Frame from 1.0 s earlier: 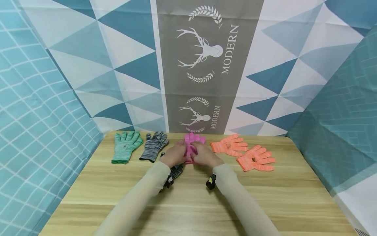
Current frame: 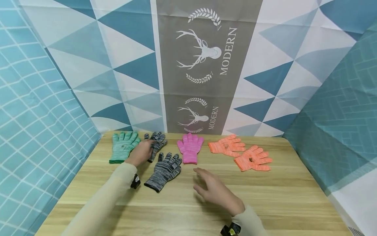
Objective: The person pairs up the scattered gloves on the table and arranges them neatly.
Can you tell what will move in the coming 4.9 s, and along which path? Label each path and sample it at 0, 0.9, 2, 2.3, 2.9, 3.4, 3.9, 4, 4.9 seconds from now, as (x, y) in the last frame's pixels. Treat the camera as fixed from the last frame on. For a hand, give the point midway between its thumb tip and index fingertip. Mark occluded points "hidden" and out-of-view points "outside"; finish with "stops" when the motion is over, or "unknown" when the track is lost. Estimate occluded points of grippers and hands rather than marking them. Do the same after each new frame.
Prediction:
gray and black knit glove: (156, 144) (156, 145) (136, 152) (128, 159) (117, 171) (115, 175) (115, 179) (115, 180) (145, 193)
gray and black knit glove: (164, 172) (164, 172) (164, 172) (164, 172) (164, 172) (162, 172) (160, 172) (159, 173) (184, 193)
left hand: (149, 145) (150, 148) (128, 147) (120, 154) (108, 165) (105, 170) (104, 175) (104, 175) (138, 189)
right hand: (190, 179) (194, 192) (195, 181) (192, 174) (174, 174) (160, 175) (157, 175) (158, 177) (183, 194)

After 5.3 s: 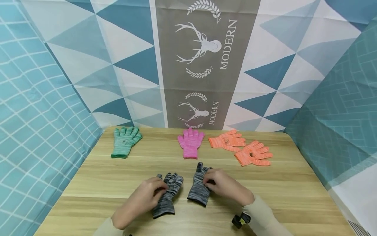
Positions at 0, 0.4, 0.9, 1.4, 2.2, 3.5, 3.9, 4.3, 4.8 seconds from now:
gray and black knit glove: (168, 195) (185, 196) (190, 197) (185, 184) (185, 184) (185, 184) (185, 184) hidden hidden
gray and black knit glove: (200, 186) (211, 184) (207, 183) (202, 184) (196, 186) (187, 192) (188, 192) (192, 193) (194, 190)
left hand: (162, 192) (180, 197) (193, 204) (193, 209) (186, 205) (176, 208) (178, 221) (182, 220) (182, 214)
right hand: (200, 187) (212, 184) (209, 183) (204, 184) (198, 185) (191, 205) (192, 219) (196, 221) (197, 217)

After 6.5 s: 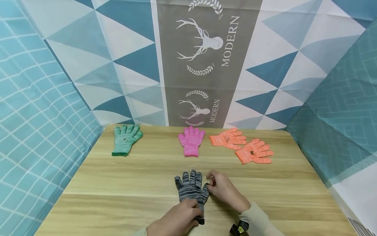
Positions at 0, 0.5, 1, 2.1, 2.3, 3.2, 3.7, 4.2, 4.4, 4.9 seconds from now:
gray and black knit glove: (191, 192) (193, 192) (193, 192) (194, 191) (194, 191) (193, 192) (192, 194) (192, 194) (197, 198) (194, 190)
left hand: (197, 226) (198, 225) (200, 223) (200, 224) (200, 224) (200, 223) (200, 223) (200, 223) (191, 206) (176, 183)
right hand: (204, 184) (206, 186) (195, 175) (197, 174) (193, 172) (182, 180) (177, 184) (179, 180) (186, 183) (184, 217)

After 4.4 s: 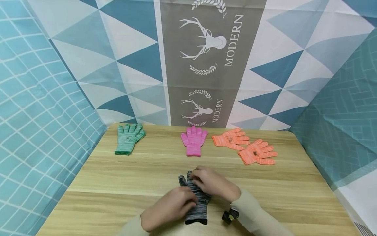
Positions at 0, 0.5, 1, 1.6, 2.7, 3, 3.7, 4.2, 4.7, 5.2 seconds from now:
gray and black knit glove: (199, 198) (196, 190) (195, 190) (195, 190) (192, 194) (198, 197) (200, 198) (193, 195) (192, 195) (185, 193)
left hand: (192, 206) (178, 183) (177, 180) (178, 179) (181, 180) (192, 194) (198, 209) (189, 197) (188, 201) (180, 198)
right hand: (187, 183) (185, 217) (185, 217) (184, 218) (190, 202) (205, 183) (207, 185) (191, 200) (189, 204) (183, 199)

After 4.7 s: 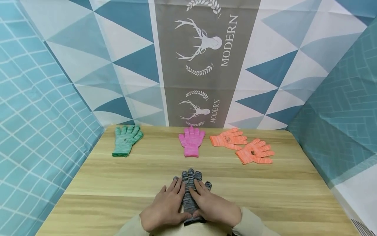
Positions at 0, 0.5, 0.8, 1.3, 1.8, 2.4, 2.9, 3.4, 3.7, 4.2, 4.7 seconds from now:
gray and black knit glove: (190, 196) (183, 194) (177, 192) (177, 192) (177, 192) (175, 190) (175, 189) (171, 187) (169, 185) (165, 181) (163, 179)
left hand: (185, 201) (178, 199) (172, 195) (170, 195) (171, 195) (168, 192) (169, 191) (165, 190) (163, 189) (158, 185) (159, 180)
right hand: (187, 205) (181, 200) (175, 197) (175, 198) (177, 200) (172, 194) (173, 195) (171, 193) (168, 192) (164, 187) (162, 182)

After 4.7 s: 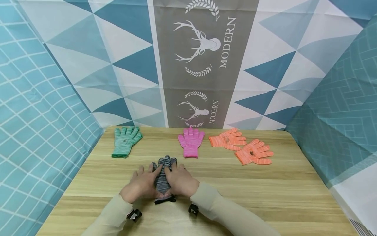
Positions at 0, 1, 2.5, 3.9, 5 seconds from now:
gray and black knit glove: (163, 180) (160, 174) (158, 163) (158, 151) (158, 148)
left hand: (158, 181) (153, 176) (151, 165) unknown
right hand: (161, 183) (158, 178) (155, 166) (155, 153) (153, 150)

